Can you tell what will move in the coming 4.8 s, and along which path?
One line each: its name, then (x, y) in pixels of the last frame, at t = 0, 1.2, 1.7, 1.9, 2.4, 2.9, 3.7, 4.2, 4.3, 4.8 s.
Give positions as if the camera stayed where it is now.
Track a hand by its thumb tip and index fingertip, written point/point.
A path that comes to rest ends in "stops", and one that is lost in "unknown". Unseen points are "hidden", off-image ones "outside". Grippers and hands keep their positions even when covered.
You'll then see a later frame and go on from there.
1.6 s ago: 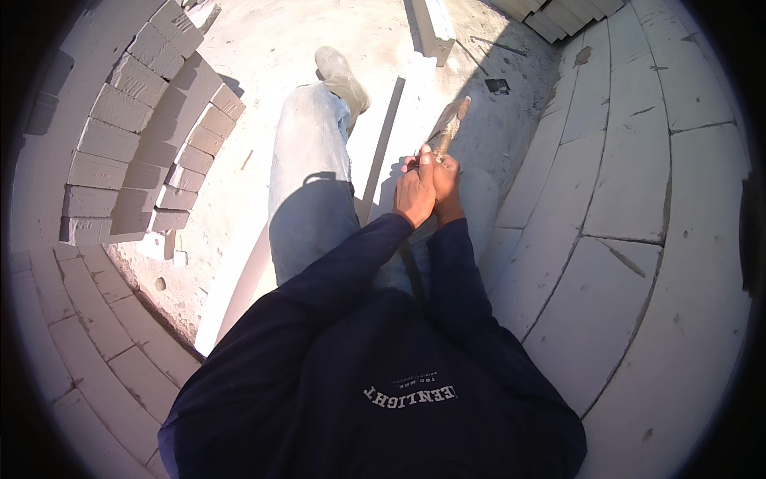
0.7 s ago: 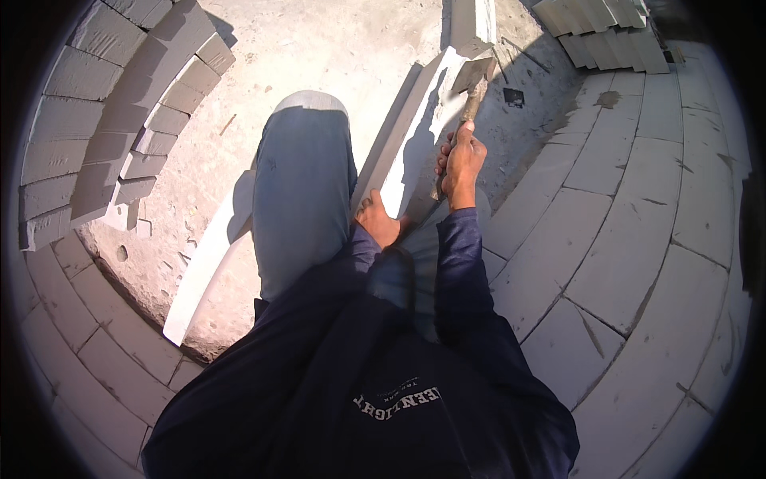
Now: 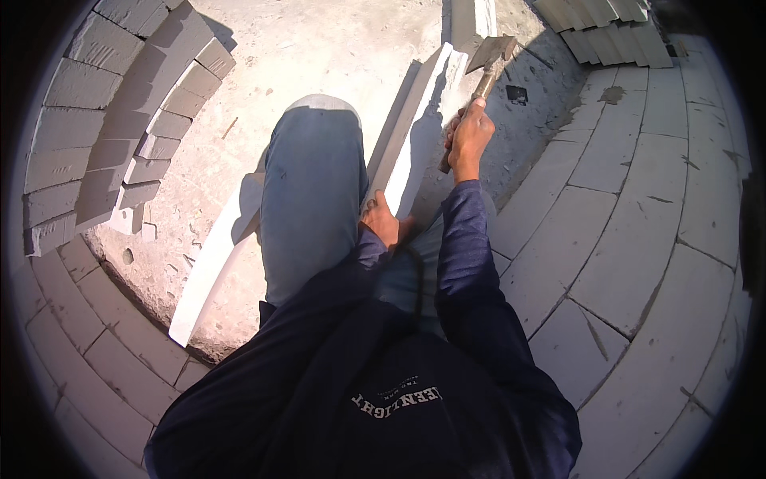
wooden-handled hatchet: (482, 86) (457, 108) (461, 108) (475, 116) (464, 114) (449, 114) (469, 108) (464, 109) (448, 112) (444, 113)
right hand: (481, 99)/(461, 117) (456, 119)/(443, 146) (458, 119)/(441, 145) (462, 125)/(445, 144) (465, 123)/(445, 143) (449, 125)/(434, 148) (453, 121)/(438, 135) (451, 119)/(435, 137) (441, 121)/(427, 141) (442, 124)/(424, 149)

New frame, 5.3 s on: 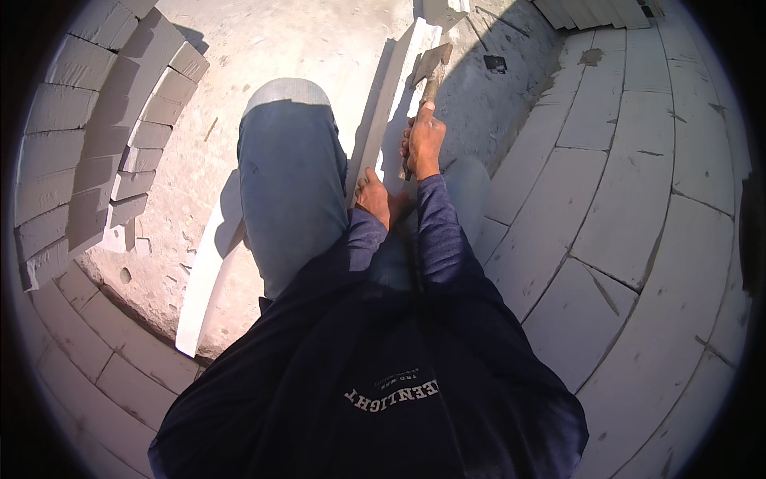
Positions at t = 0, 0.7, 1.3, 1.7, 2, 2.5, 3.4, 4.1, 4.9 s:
wooden-handled hatchet: (430, 91) (453, 95) (432, 96) (447, 97) (439, 92) (460, 95) (450, 95) (425, 92) (442, 83)
right hand: (431, 99)/(411, 124) (444, 109)/(418, 126) (420, 108)/(407, 125) (437, 112)/(415, 131) (440, 103)/(418, 125) (460, 106)/(433, 126) (455, 104)/(430, 123) (419, 102)/(410, 125) (431, 96)/(415, 117)

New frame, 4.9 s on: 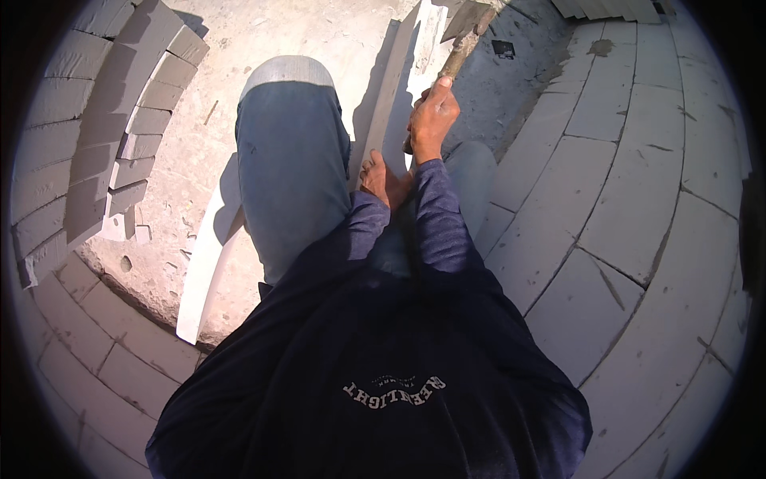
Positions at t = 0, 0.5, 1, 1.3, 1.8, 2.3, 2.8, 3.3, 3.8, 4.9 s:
wooden-handled hatchet: (452, 66) (446, 74) (443, 78) (446, 79) (459, 81) (467, 83) (463, 79) (459, 83) (448, 79) (441, 83)
right hand: (440, 79)/(423, 100) (433, 86)/(416, 107) (433, 91)/(417, 112) (446, 90)/(424, 115) (453, 95)/(429, 115) (463, 98)/(433, 115) (454, 95)/(434, 113) (446, 97)/(431, 115) (439, 91)/(429, 107) (445, 93)/(427, 119)

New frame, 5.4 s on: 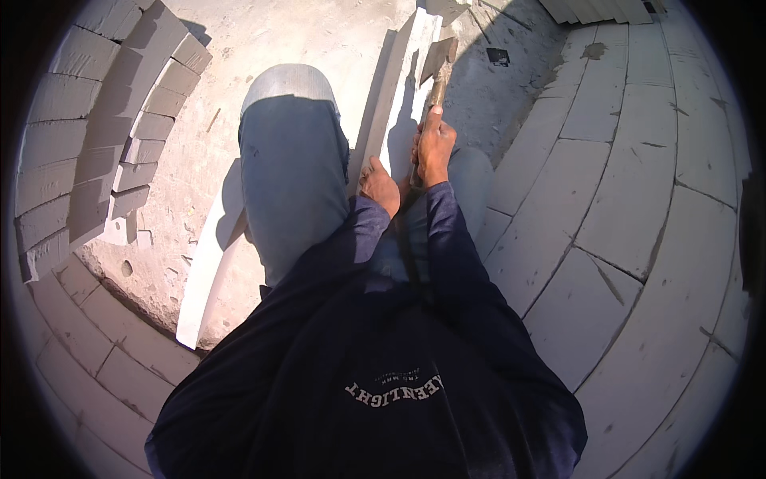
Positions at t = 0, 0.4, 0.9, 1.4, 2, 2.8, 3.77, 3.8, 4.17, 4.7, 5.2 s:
wooden-handled hatchet: (438, 95) (422, 92) (428, 88) (432, 86) (452, 84) (450, 92) (453, 95) (454, 96) (451, 101) (425, 99) (430, 101)
left hand: (400, 180)/(376, 163) (406, 176)/(377, 164) (404, 175)/(375, 161) (409, 179)/(378, 165) (408, 176)/(375, 162) (405, 180)/(376, 166) (398, 185)/(373, 163) (398, 185)/(373, 163) (395, 184)/(375, 165) (384, 182)/(373, 164) (393, 186)/(373, 167)
right hand: (439, 106)/(422, 130) (422, 100)/(409, 126) (430, 97)/(412, 123) (430, 97)/(412, 122) (445, 99)/(425, 122) (450, 104)/(427, 126) (451, 106)/(431, 130) (453, 108)/(432, 132) (451, 112)/(429, 137) (423, 109)/(408, 134) (428, 111)/(413, 135)

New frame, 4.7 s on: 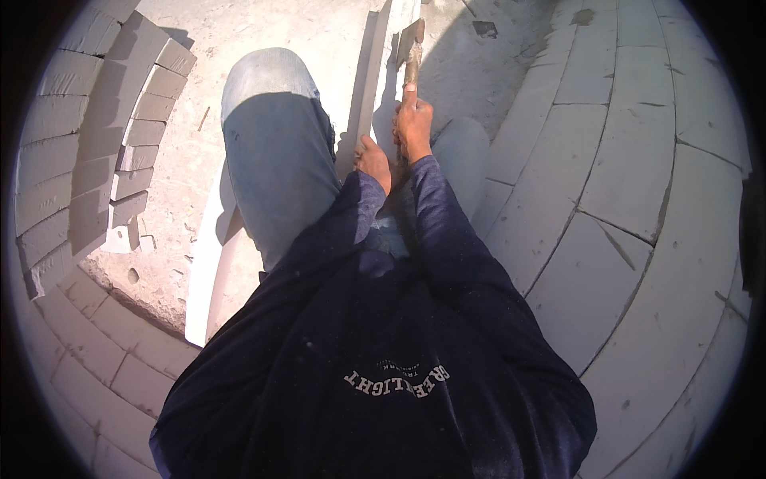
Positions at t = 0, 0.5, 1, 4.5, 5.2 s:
wooden-handled hatchet: (412, 74) (418, 76) (417, 78) hidden (416, 97)
long white concrete block: (384, 79) (384, 84) (384, 82) (369, 133) (375, 116)
left hand: (379, 163)/(367, 145) (388, 165)/(367, 148) (378, 165)/(362, 153) (376, 164)/(356, 156) (393, 176)/(356, 156)

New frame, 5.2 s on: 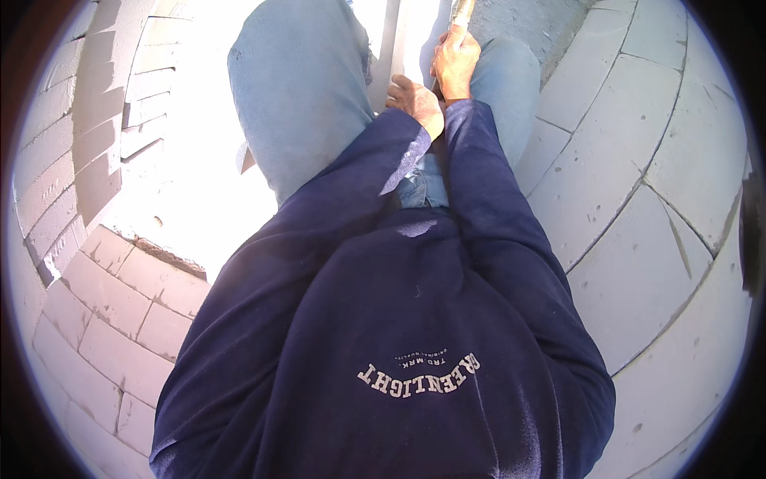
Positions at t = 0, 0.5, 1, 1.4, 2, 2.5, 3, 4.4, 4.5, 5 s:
wooden-handled hatchet: (462, 16) (459, 27) (458, 28) (458, 29) (458, 29) (476, 0) outside outside outside outside
long white concrete block: (413, 36) (413, 46) (412, 51) (412, 50) (415, 47) (424, 24) (427, 5) stops
left hand: (434, 103)/(391, 80) (421, 91)/(388, 76) (415, 89)/(394, 82) (412, 87)/(394, 81) (416, 89)/(399, 82) (434, 97)/(397, 73) (427, 81)/(395, 73) stops
right hand: (459, 21)/(442, 39) (458, 21)/(441, 39) (442, 25)/(439, 33) (443, 29)/(439, 29) (440, 31)/(440, 30) (474, 7)/(460, 32) outside/(468, 14) (461, 5)/(455, 34) outside/(455, 27) (468, 0)/(456, 27)

